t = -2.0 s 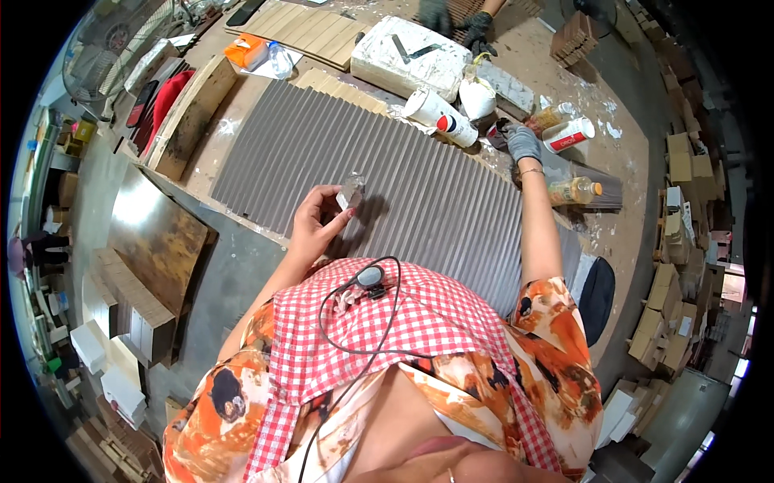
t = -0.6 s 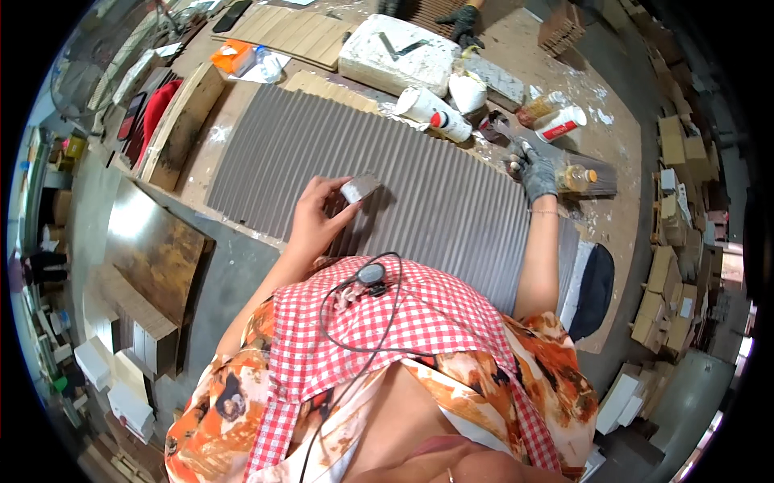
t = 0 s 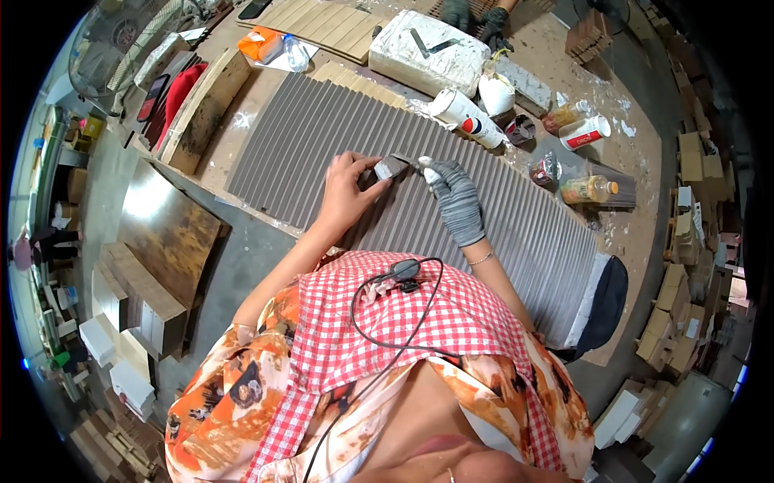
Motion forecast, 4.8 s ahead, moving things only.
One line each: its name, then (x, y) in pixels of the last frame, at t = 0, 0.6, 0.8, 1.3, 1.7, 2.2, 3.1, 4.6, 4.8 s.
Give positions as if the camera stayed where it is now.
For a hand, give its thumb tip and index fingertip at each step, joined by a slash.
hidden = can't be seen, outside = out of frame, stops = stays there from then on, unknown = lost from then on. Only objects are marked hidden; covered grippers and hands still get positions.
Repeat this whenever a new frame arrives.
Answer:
thin metal blade: (409, 162) (404, 182) (417, 166) (409, 177) (419, 173) (425, 170) stops
right hand: (431, 176)/(426, 164) (421, 203)/(417, 192) (428, 189)/(426, 184) (422, 199)/(420, 185) (437, 172)/(430, 166) (442, 169)/(434, 166) (451, 175)/(443, 172) stops

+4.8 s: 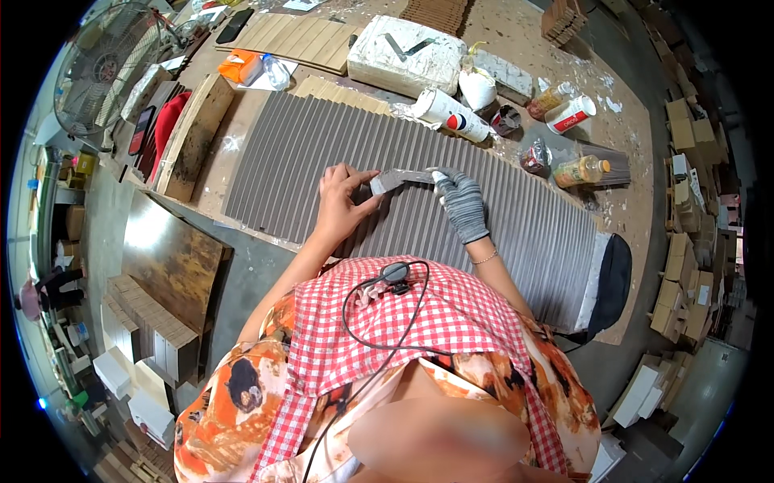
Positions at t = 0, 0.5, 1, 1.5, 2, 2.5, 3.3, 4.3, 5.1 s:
small gray sanding block: (386, 182) (389, 182) (385, 183) (384, 181) (384, 181) (385, 181) (391, 170) (471, 154) (387, 195)
thin metal blade: (418, 176) (518, 119) hidden hidden hidden hidden hidden hidden hidden
white Pepsi paper cup: (451, 116) (451, 116) (448, 115) (450, 116) (548, 122) (522, 113) (500, 114) stops
left hand: (376, 198)/(376, 174) (377, 198)/(377, 173) (375, 200)/(373, 174) (373, 198)/(372, 174) (374, 196)/(371, 174) (380, 197)/(375, 173) (382, 191)/(372, 168) (201, 205)/(216, 206) (203, 204)/(221, 204)
right hand: (435, 175)/(426, 172) (528, 118)/(529, 116) (471, 130)/(481, 110) (470, 135)/(486, 114) (557, 125)/(573, 110) (531, 108)/(544, 86) (406, 172)/(394, 162) (490, 149)/(467, 142) (394, 213)/(394, 186)

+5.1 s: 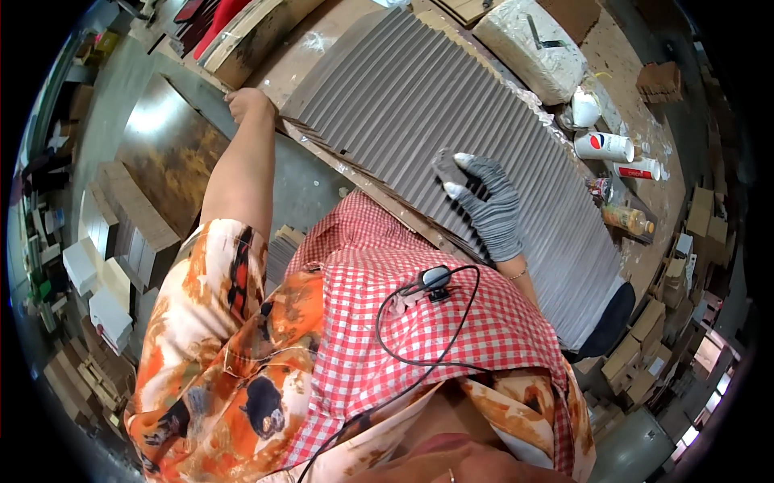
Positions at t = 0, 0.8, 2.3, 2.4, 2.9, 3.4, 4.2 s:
small gray sanding block: (449, 167) (405, 165) (482, 52) (480, 55) (427, 118) (383, 175) (425, 106)
right hand: (449, 188)/(460, 160) (407, 185)/(406, 156) (486, 56)/(491, 43) (482, 61)/(487, 48) (435, 129)/(434, 106) (390, 193)/(385, 166) (433, 116)/(431, 95)

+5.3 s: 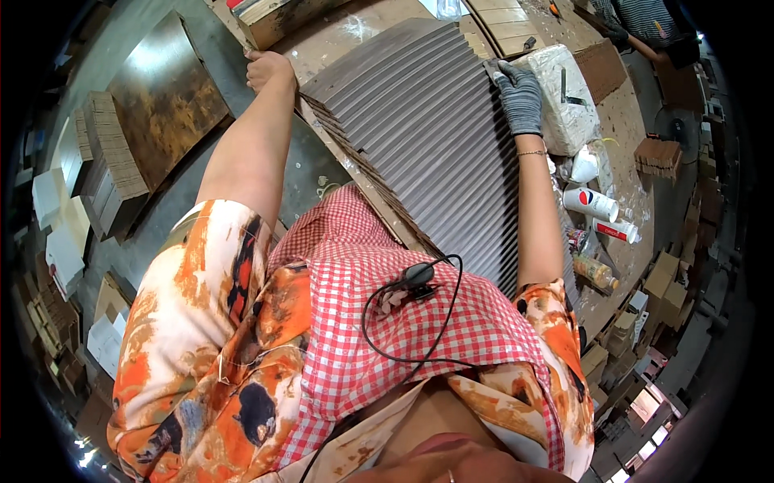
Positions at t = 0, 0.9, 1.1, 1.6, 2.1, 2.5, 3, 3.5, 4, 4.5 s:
small gray sanding block: (492, 69) (476, 77) (474, 78) (416, 125) (364, 150) (363, 147) (402, 118) (494, 57) (496, 58) (465, 66)
right hand: (495, 74)/(501, 64) (477, 83)/(481, 72) (475, 83)/(480, 72) (418, 139)/(419, 120) (378, 162)/(375, 136) (378, 157)/(375, 135) (413, 126)/(412, 107) (494, 54)/(496, 48) (495, 59)/(500, 53) (465, 69)/(469, 60)

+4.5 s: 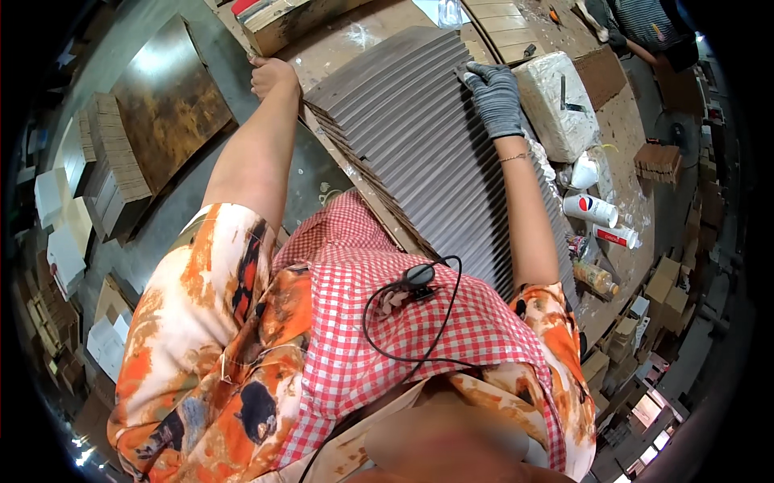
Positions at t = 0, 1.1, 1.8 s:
small gray sanding block: (463, 72) (376, 126) (404, 92)
right hand: (463, 76)/(467, 67) (383, 137)/(380, 116) (412, 103)/(411, 87)

